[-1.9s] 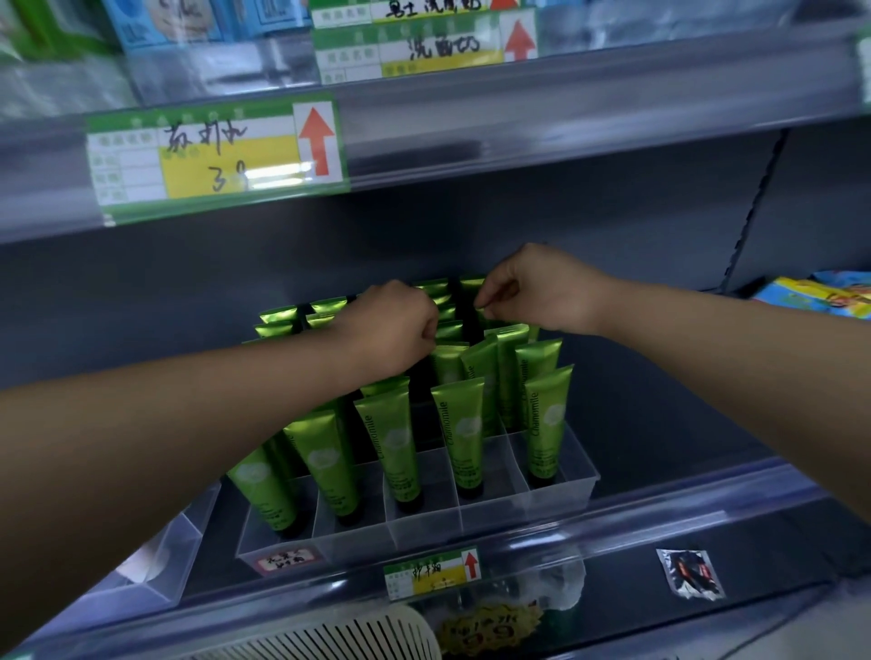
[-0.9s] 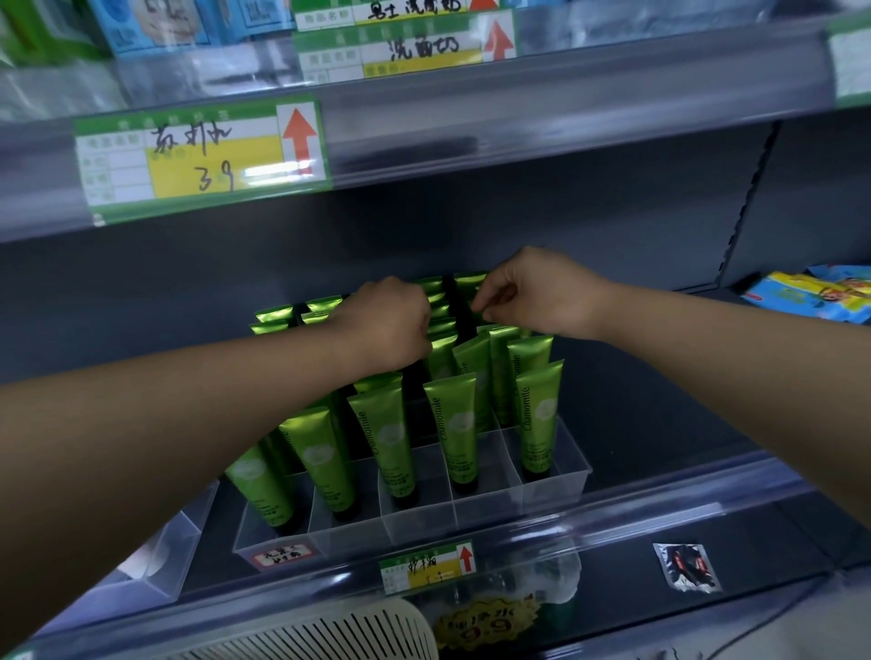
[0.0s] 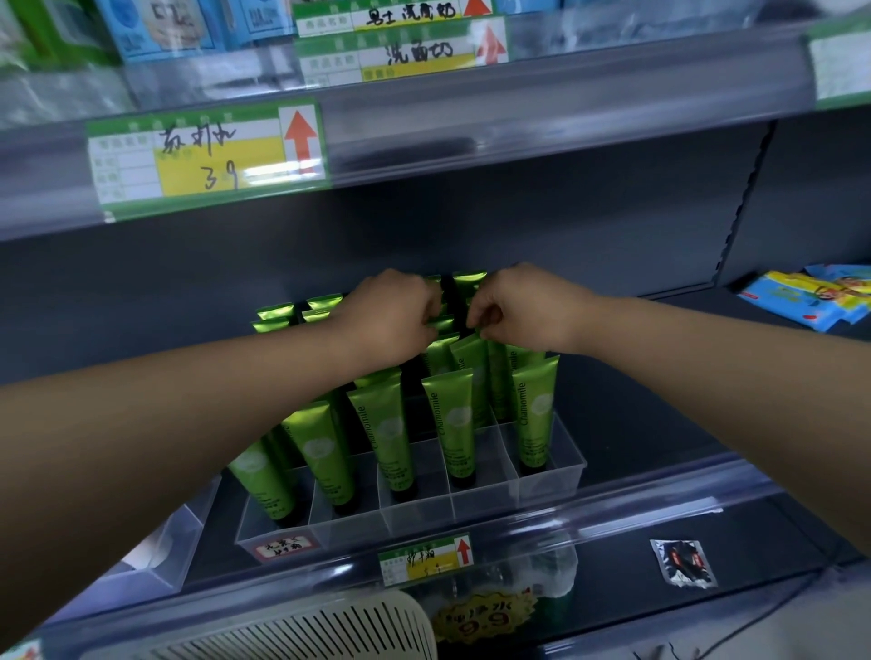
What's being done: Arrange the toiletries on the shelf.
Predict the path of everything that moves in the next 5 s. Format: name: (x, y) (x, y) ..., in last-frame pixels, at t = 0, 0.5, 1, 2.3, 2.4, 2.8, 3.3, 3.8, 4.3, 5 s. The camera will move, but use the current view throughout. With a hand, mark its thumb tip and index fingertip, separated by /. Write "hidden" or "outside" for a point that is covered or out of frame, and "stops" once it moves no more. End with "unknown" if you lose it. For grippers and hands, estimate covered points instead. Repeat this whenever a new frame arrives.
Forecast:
green hand cream tube: (524, 359) hidden hidden (523, 354) (524, 352) (524, 352) (524, 352) (524, 352) (522, 349) (506, 355)
green hand cream tube: (497, 367) (497, 367) (497, 367) (497, 367) (497, 367) (497, 367) (497, 367) (497, 367) (501, 333) (498, 336)
green hand cream tube: (470, 355) (466, 358) (443, 362) stops
left hand: (433, 327)/(436, 315) (443, 343)/(456, 345) (424, 349)/(437, 345) (446, 338)/(456, 334) (441, 342)/(452, 334) (426, 346)/(445, 346) (425, 347)/(444, 346) (447, 319)/(456, 325) (483, 321)/(502, 316) (488, 316)/(504, 312)
right hand: (480, 327)/(462, 322) (476, 332)/(467, 334) (455, 344)/(447, 343) (548, 359)/(534, 344) (548, 373)/(531, 350) (537, 375)/(526, 355) (523, 379)/(515, 350) (555, 361)/(554, 346) (534, 352)/(532, 342) (517, 353)/(510, 346)

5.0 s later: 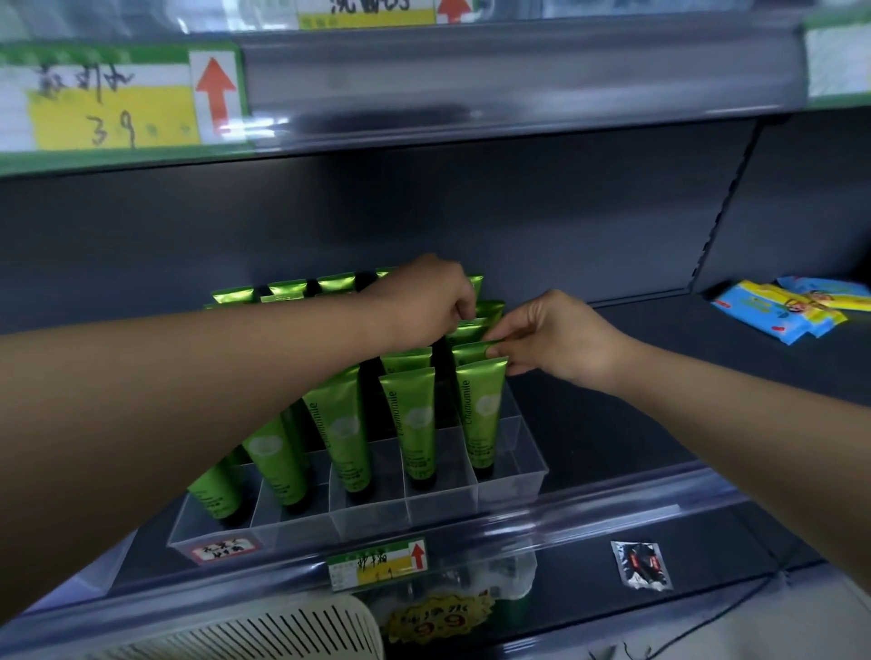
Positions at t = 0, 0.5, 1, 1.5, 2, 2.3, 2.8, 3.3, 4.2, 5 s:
green hand cream tube: (490, 313) (490, 313) (485, 312) (464, 312) stops
green hand cream tube: hidden hidden hidden hidden hidden hidden (466, 284) (462, 281) (440, 283) (452, 283)
left hand: (457, 311)/(474, 309) (448, 303)/(467, 305) (438, 290)/(456, 277) (432, 286)/(453, 285) (438, 285)/(456, 283) (436, 285)/(453, 285) (428, 267)/(447, 266) (436, 265)/(448, 256) (434, 257)/(445, 254) (429, 256)/(447, 259)
right hand: (485, 353)/(477, 344) (520, 353)/(507, 337) (497, 305)/(490, 279) (480, 306)/(475, 305) (468, 311)/(461, 304) (471, 313)/(465, 305) (502, 296)/(489, 287) (473, 281)/(469, 271) (458, 281)/(451, 276) (470, 293)/(460, 280)

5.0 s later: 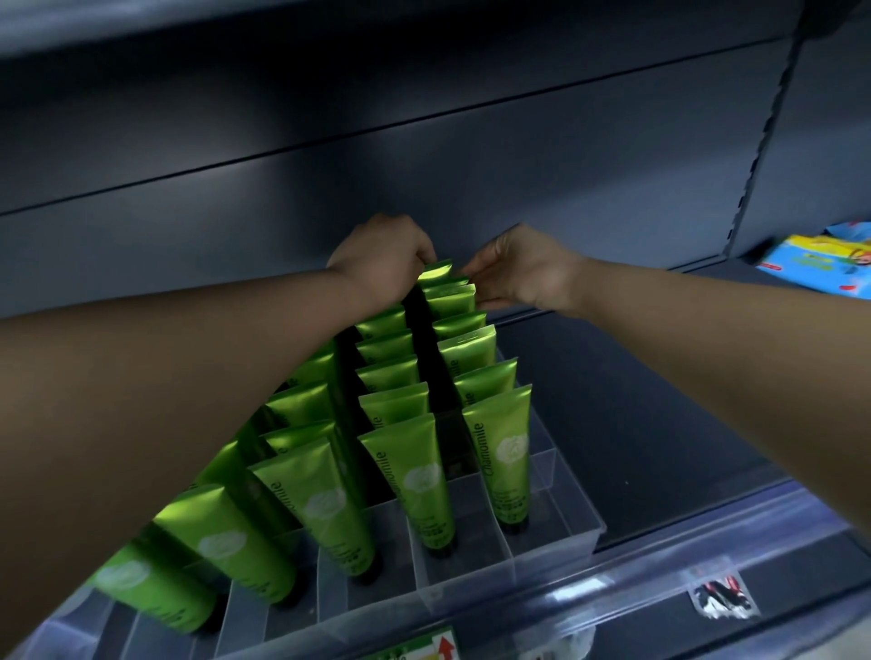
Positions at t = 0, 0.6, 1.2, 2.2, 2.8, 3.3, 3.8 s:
left hand: (414, 259)/(437, 260) (405, 256)/(423, 251) (413, 273)/(429, 260) (413, 265)/(426, 268) (412, 264)/(425, 264) (409, 264)/(423, 268) (389, 289)/(398, 257)
right hand: (469, 298)/(456, 283) (473, 275)/(459, 275) (460, 282)/(454, 285) (475, 273)/(470, 274) (455, 306)/(452, 295) (457, 309)/(457, 296) (430, 271)/(439, 244)

